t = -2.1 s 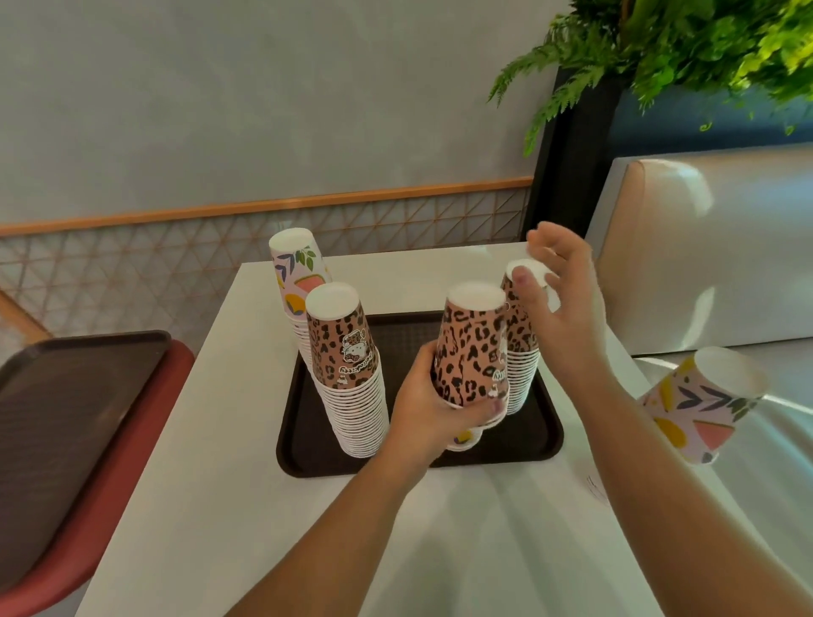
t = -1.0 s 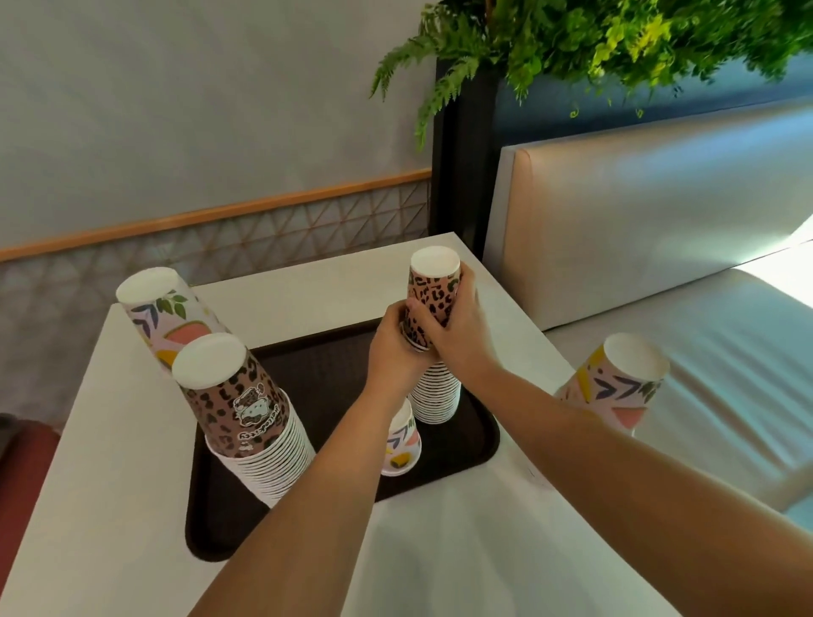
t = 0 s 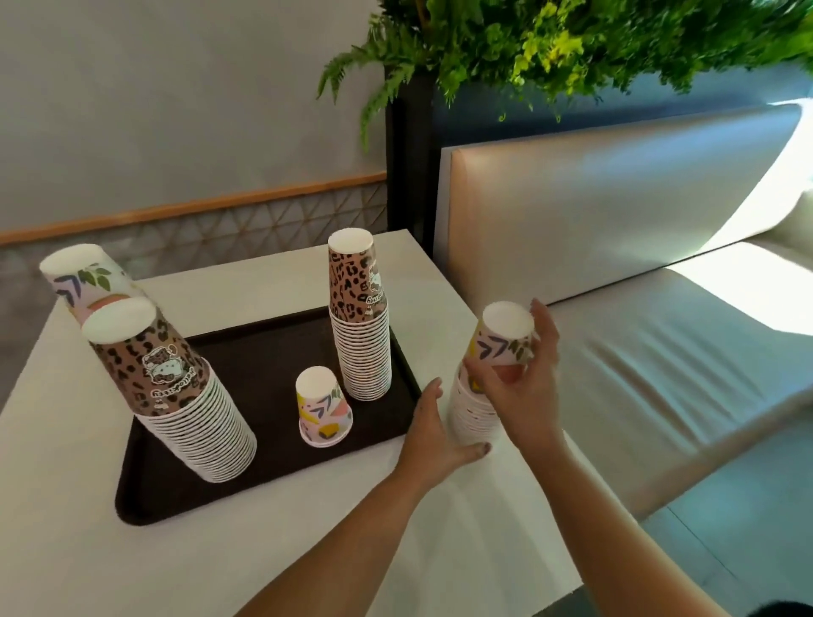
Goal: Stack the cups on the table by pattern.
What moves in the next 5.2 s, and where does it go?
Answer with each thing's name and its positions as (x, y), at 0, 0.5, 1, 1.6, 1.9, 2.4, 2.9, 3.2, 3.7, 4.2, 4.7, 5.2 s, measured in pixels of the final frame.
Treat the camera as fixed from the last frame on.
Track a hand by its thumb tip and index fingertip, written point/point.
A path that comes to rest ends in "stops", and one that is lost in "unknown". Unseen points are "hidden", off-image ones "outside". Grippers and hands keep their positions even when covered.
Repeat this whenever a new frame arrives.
pink fruit-print cup stack: (492, 375) (496, 376) (363, 417) (269, 441) (283, 422) (273, 445) (267, 444) (270, 442) (265, 431) (271, 448) (268, 449) (269, 440)
left hand: (493, 447)/(443, 377) (509, 453)/(469, 405) (395, 502)/(335, 437) (295, 521)/(255, 455) (306, 510)/(267, 443) (299, 504)/(249, 448) (295, 500)/(244, 448) (298, 494)/(246, 444) (296, 494)/(248, 438) (294, 492)/(246, 440) (293, 492)/(244, 439) (300, 494)/(252, 440)
right hand: (463, 362)/(523, 302) (479, 373)/(508, 326) (330, 417)/(357, 355) (233, 423)/(254, 370) (265, 372)/(273, 336) (322, 273)/(342, 255) (296, 376)/(325, 338) (295, 369)/(316, 340) (230, 400)/(246, 354) (285, 315)/(326, 282) (271, 358)/(299, 319) (233, 420)/(253, 367)

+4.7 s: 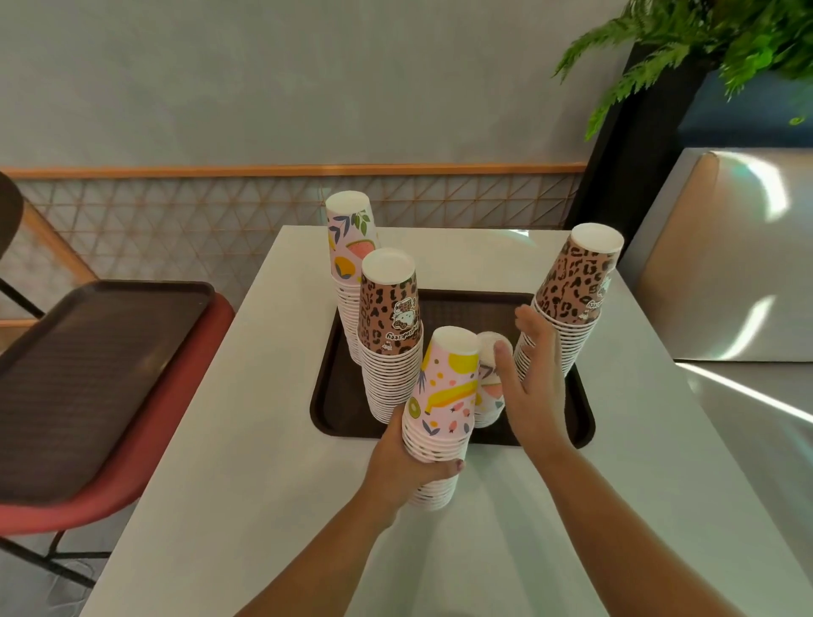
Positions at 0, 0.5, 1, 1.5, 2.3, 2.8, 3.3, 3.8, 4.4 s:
right hand: (494, 337)/(517, 306) (445, 381)/(468, 339) (501, 307)/(544, 277) (485, 332)/(522, 292) (444, 367)/(471, 324) (498, 315)/(538, 277) (492, 347)/(522, 311) (427, 386)/(461, 334) (495, 289)/(548, 253)

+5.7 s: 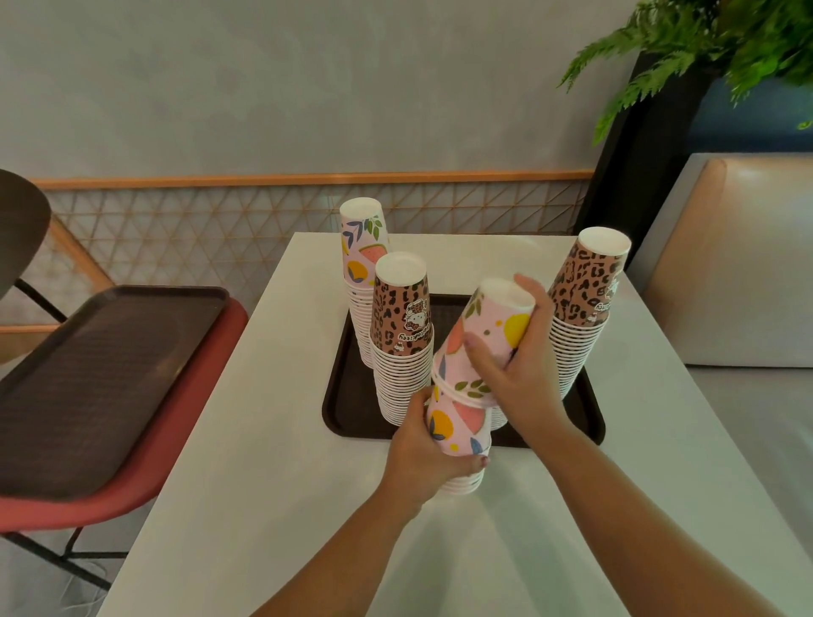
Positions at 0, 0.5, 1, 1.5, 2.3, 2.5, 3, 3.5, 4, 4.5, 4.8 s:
pink fruit-print cup stack: (460, 426) (457, 405) (465, 378) (467, 413) (458, 385) (461, 379) (471, 413) (466, 387) (494, 330) (523, 271) (515, 315)
left hand: (490, 460)/(446, 390) (488, 448)/(445, 386) (507, 427)/(454, 354) (496, 447)/(448, 369) (489, 430)/(444, 367) (495, 426)/(451, 359) (500, 458)/(463, 367) (495, 455)/(457, 377) (527, 395)/(480, 316) (543, 336)/(505, 270) (535, 363)/(497, 306)
right hand: (461, 334)/(513, 277) (484, 338)/(533, 278) (440, 371)/(495, 284) (481, 302)/(541, 244) (505, 329)/(545, 289) (464, 372)/(499, 307) (455, 339)/(508, 289) (498, 286)/(558, 236) (543, 315)/(549, 280) (504, 300)/(537, 252) (498, 339)/(532, 293)

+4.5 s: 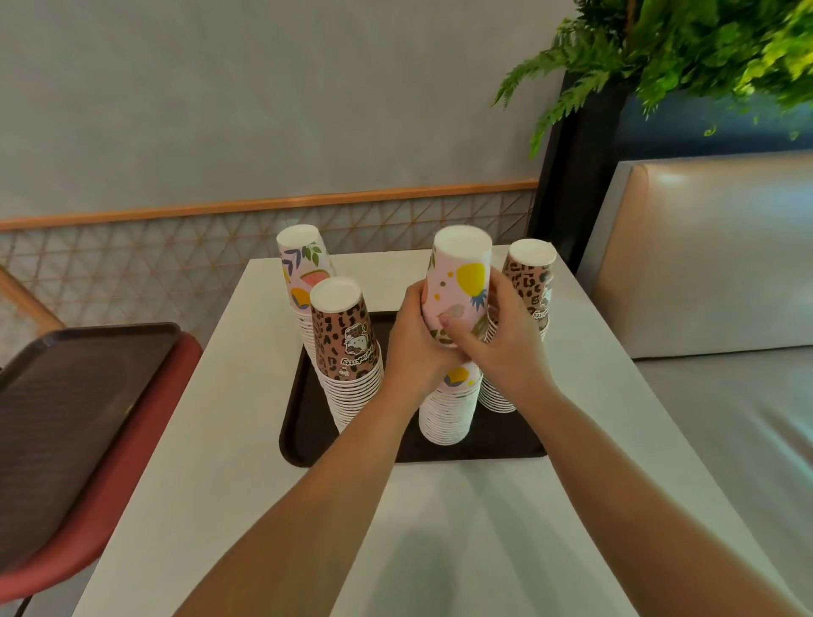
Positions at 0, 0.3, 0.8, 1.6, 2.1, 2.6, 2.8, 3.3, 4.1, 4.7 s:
leopard-print cup stack: (347, 356) (347, 356) (347, 356) (349, 353) (347, 353) (360, 361) (385, 352) (449, 300) (460, 282) (460, 282)
leopard-print cup stack: (518, 315) (518, 315) (518, 315) (518, 315) (518, 315) (518, 315) (515, 324) (520, 299) (517, 281) (517, 281)
pink fruit-print cup stack: (457, 288) (458, 330) (453, 358) (414, 298) (393, 282) stops
left hand: (483, 348)/(443, 287) (481, 375)/(443, 321) (413, 449)/(361, 421) (389, 401)/(332, 360) (385, 405)/(332, 362) (394, 411)/(348, 369) (415, 403)/(372, 360) (470, 345)/(422, 313) (397, 375)/(345, 362) (357, 353)/(320, 322)
right hand: (440, 317)/(469, 267) (443, 354)/(473, 307) (438, 403)/(482, 354) (399, 339)/(434, 301) (390, 317)/(417, 283) (487, 347)/(557, 305) (480, 357)/(541, 306) (489, 332)/(537, 285) (452, 364)/(468, 333) (375, 349)/(418, 321)

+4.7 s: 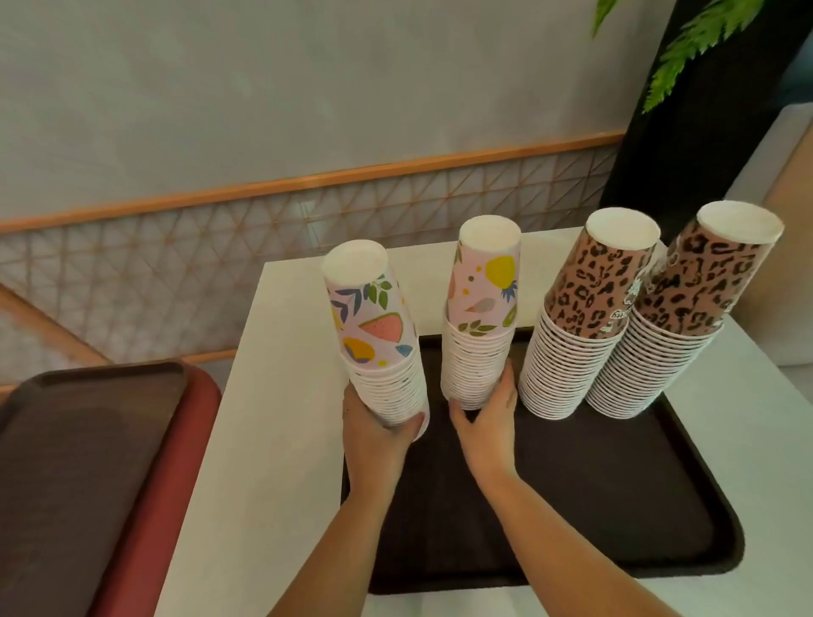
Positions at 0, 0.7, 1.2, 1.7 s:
pink fruit-print cup stack: (377, 343) (376, 293) stops
pink fruit-print cup stack: (480, 315) (476, 293) stops
left hand: (430, 413)/(374, 369) (417, 363)/(369, 327) (445, 403)/(424, 383) (587, 395)/(523, 349)
right hand: (450, 399)/(506, 356) (449, 373)/(498, 330) (508, 423)/(519, 398) (608, 388)/(675, 346)

